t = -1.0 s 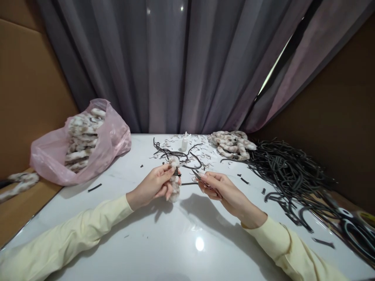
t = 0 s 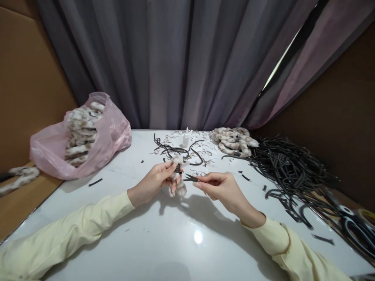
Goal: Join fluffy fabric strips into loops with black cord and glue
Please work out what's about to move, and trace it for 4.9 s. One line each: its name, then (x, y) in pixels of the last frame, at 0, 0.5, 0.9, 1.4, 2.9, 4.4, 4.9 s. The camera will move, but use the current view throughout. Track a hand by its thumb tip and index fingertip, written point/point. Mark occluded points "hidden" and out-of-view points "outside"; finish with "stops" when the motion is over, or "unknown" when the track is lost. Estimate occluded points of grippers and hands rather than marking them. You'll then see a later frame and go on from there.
fluffy spotted loop with black cord binding: (179, 179) (180, 181) (181, 181) (181, 180) (173, 164) stops
pink-handled thread snips: (197, 180) (194, 180) (194, 180) (193, 179) (189, 180) (192, 176) (191, 176)
left hand: (180, 164)/(181, 174) (182, 165)/(181, 176) (182, 166)/(181, 177) (183, 166)/(181, 178) (183, 165)/(182, 165) (183, 162)/(179, 169) (184, 164)/(180, 170)
right hand: (195, 185)/(197, 185) (193, 186)/(196, 186) (193, 185)/(195, 187) (194, 184)/(197, 187) (188, 180)/(192, 190) (191, 178)/(204, 189) (190, 179)/(202, 189)

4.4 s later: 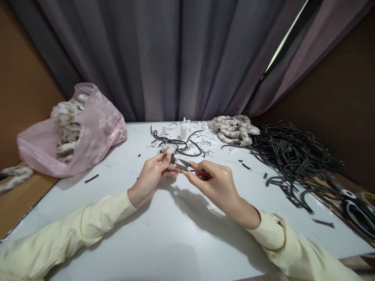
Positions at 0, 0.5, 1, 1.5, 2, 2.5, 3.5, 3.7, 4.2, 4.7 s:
left hand: (178, 154)/(175, 161) (179, 156)/(176, 162) (176, 157)/(176, 164) (175, 156)/(177, 161) (176, 156)/(180, 162) (177, 166)/(179, 164) (177, 158)/(178, 166) (176, 153)/(181, 162) (174, 151)/(178, 158) (173, 151)/(178, 160)
right hand: (188, 171)/(201, 180) (186, 171)/(200, 181) (182, 169)/(189, 180) (187, 170)/(202, 180) (185, 172)/(197, 181) (186, 174)/(198, 183) (181, 172)/(189, 183) (183, 170)/(190, 179) (189, 169)/(201, 182) (185, 173)/(200, 184)

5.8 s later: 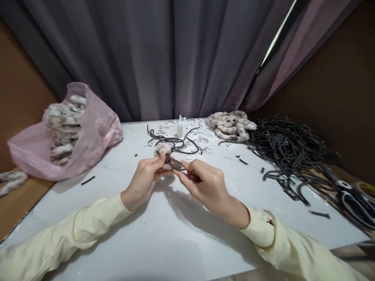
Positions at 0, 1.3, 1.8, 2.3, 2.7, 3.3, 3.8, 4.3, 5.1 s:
fluffy spotted loop with black cord binding: (165, 153) (166, 154) (156, 177) (198, 143) (223, 122) (223, 122) (223, 122) hidden hidden
pink-handled thread snips: (183, 168) (180, 169) (216, 173) (256, 208) (255, 204) (235, 188) (229, 165) (233, 169) (233, 169)
left hand: (170, 152)/(177, 161) (166, 149)/(172, 155) (147, 152)/(133, 166) unknown
right hand: (180, 171)/(192, 181) (179, 172)/(188, 182) (213, 175)/(218, 179) (248, 206)/(246, 209) (248, 203)/(247, 209) (233, 187)/(234, 175) (226, 166)/(228, 160) (213, 83)/(216, 102) (55, 133)/(43, 119)

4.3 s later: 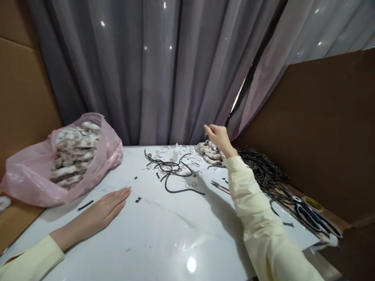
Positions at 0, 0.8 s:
right hand: (204, 125)/(205, 136) (62, 154)/(54, 140)

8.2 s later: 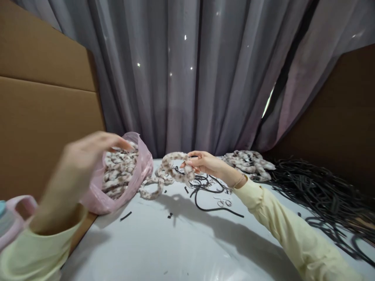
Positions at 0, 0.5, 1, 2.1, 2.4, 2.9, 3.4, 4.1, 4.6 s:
fluffy spotted fabric loop: (177, 166) (204, 206) (201, 214) (190, 216) (177, 201) (192, 222) (199, 204) (195, 217) (193, 215)
right hand: (186, 162)/(187, 159) (210, 190)/(202, 190) (213, 202)/(204, 191) (207, 195)/(203, 198) (205, 197)/(201, 193) (198, 210)/(197, 211) (206, 210)/(202, 201) (206, 196)/(204, 202) (206, 218)/(199, 219)

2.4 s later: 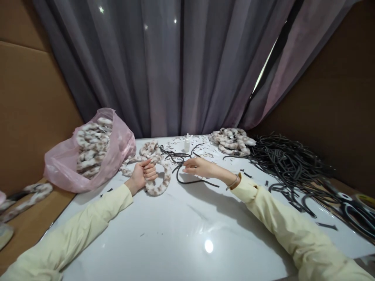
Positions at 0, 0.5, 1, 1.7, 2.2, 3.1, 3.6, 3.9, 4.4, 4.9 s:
fluffy spotted fabric loop: (157, 176) (167, 194) (174, 178) (168, 189) (166, 188) (169, 191) (178, 195) (180, 194) (187, 191) (187, 189)
left hand: (154, 159)/(145, 170) (155, 180)/(164, 177) (168, 176)/(170, 176) (173, 167)/(171, 172) (172, 168)/(170, 172) (174, 166)/(170, 171) (177, 177)/(177, 179) (180, 178)/(177, 175) (173, 187)/(177, 194) (173, 191)/(179, 191)
right hand: (184, 171)/(182, 169) (174, 183)/(173, 184) (179, 182)/(177, 175) (179, 170)/(177, 176) (178, 189)/(171, 191) (181, 179)/(177, 186) (184, 171)/(185, 176) (180, 172)/(185, 173) (181, 183)/(186, 180) (181, 181)/(179, 176)

